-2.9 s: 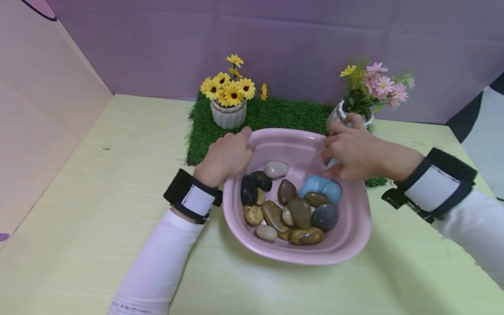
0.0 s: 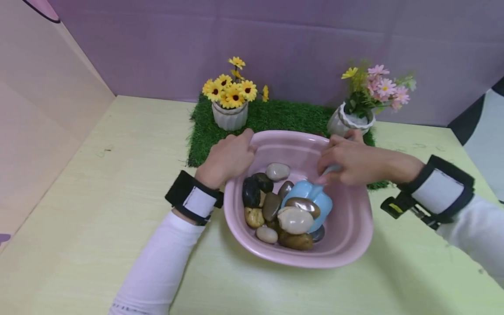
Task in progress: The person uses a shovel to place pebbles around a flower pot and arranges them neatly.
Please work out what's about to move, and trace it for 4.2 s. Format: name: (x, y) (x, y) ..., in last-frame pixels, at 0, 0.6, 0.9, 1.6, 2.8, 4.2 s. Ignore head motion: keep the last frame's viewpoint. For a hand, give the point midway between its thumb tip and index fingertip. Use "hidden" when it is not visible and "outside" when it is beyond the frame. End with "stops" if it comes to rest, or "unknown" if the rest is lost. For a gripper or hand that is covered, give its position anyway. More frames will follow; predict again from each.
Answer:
light blue plastic shovel: (308, 202) (298, 213) (291, 217) (288, 214) (313, 182) (338, 138)
large white pebble: (295, 220) (273, 231) (269, 231) (266, 223) (288, 185) (313, 136)
oblong brown pebble: (303, 207) (296, 219) (292, 224) (290, 218) (314, 184) (338, 140)
right hand: (318, 184) (311, 194) (306, 198) (309, 196) (335, 165) (361, 131)

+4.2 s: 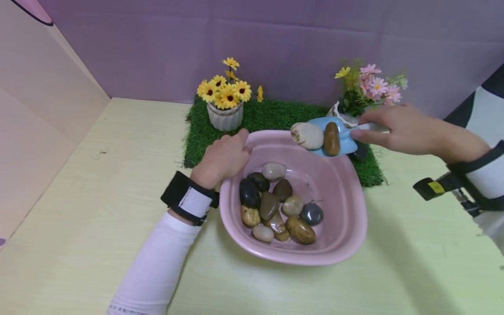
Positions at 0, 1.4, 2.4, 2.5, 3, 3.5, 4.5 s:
light blue plastic shovel: (332, 136) (341, 109) (332, 127) (329, 130) (324, 136) (324, 138) (328, 138)
large white pebble: (307, 135) (320, 103) (310, 123) (309, 127) (304, 132) hidden hidden
oblong brown pebble: (332, 139) (341, 109) (327, 128) (325, 131) (321, 135) hidden hidden
right hand: (354, 130) (368, 106) (353, 130) (351, 131) (342, 139) (342, 145) (342, 138)

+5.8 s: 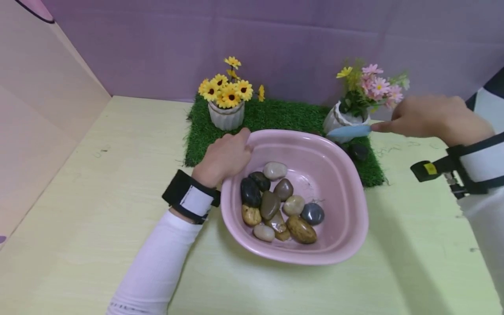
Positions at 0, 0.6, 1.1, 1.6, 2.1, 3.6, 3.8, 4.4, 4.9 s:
light blue plastic shovel: (345, 133) (329, 119) (313, 147) (314, 161) (302, 176) (291, 185) (289, 184) (281, 194) (281, 201)
flat olive-brown pebble: (269, 205) (269, 205) (269, 205) (269, 205) (269, 205) (269, 210) (269, 209) (264, 216) (269, 219)
rounded reddish-brown pebble: (283, 189) (283, 189) (283, 189) (283, 189) (283, 189) (276, 190) (276, 190) (265, 199) (264, 207)
right hand: (385, 131) (366, 112) (343, 129) (335, 144) (327, 161) (309, 168) (308, 168) (297, 177) (297, 186)

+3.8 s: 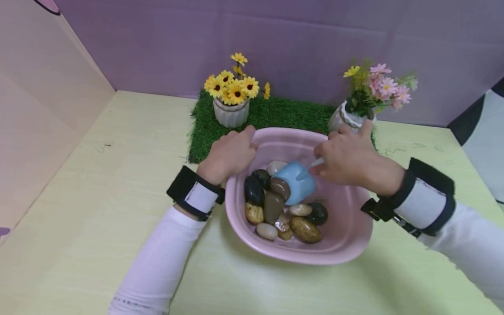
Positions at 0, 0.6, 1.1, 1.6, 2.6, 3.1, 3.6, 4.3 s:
light blue plastic shovel: (294, 183) (285, 193) (285, 200) (288, 201) (280, 211) stops
flat olive-brown pebble: (272, 207) (267, 214) (273, 218) (273, 219) (264, 228) stops
rounded reddish-brown pebble: (280, 188) (269, 197) (268, 205) (272, 204) (270, 213) stops
right hand: (313, 168) (302, 176) (301, 185) (307, 186) (300, 197) stops

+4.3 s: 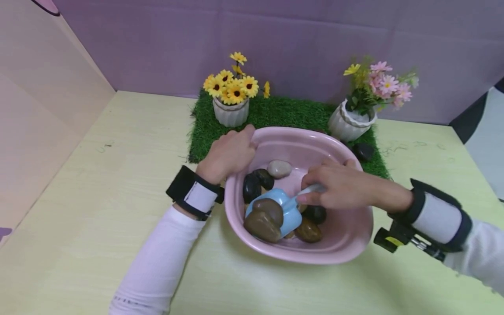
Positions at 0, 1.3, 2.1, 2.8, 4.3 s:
light blue plastic shovel: (277, 211) (284, 183) (294, 148) (301, 112) (308, 117)
flat olive-brown pebble: (262, 226) (267, 191) (275, 152) (283, 111) (292, 113)
rounded reddish-brown pebble: (269, 210) (278, 178) (288, 142) (296, 106) (304, 113)
right hand: (299, 199) (311, 175) (323, 147) (329, 118) (329, 126)

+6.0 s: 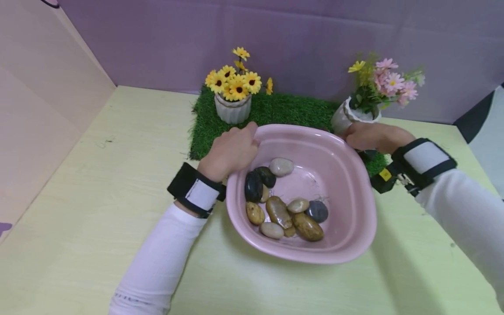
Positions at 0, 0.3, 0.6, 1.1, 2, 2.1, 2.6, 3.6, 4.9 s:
light blue plastic shovel: hidden hidden hidden (315, 125) (351, 105) (353, 100) (339, 112) (291, 150) (318, 169)

